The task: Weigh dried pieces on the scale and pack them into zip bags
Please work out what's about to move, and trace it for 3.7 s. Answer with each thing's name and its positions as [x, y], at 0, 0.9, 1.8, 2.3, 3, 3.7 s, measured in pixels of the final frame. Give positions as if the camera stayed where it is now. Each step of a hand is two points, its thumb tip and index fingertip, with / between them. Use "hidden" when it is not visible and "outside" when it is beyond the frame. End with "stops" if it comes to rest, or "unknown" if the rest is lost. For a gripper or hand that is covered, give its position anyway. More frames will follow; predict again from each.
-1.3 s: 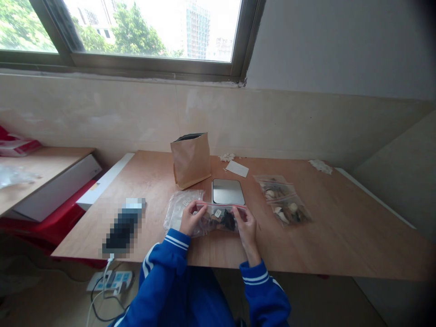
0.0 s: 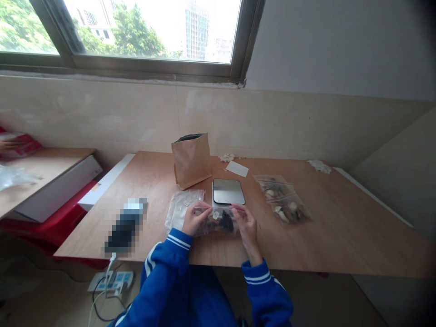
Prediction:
clear zip bag of dark and pale dried pieces: [221, 220] [216, 222] [215, 209] [218, 214] [222, 214] [292, 229]
left hand: [212, 209]/[211, 210] [212, 210]/[209, 212] [197, 195]/[200, 199] [208, 200]/[208, 203] [203, 197]/[205, 208] [186, 183]/[167, 173]
right hand: [232, 210]/[231, 207] [219, 209]/[215, 214] [226, 196]/[222, 203] [221, 200]/[218, 208] [233, 204]/[233, 208] [303, 205]/[307, 207]

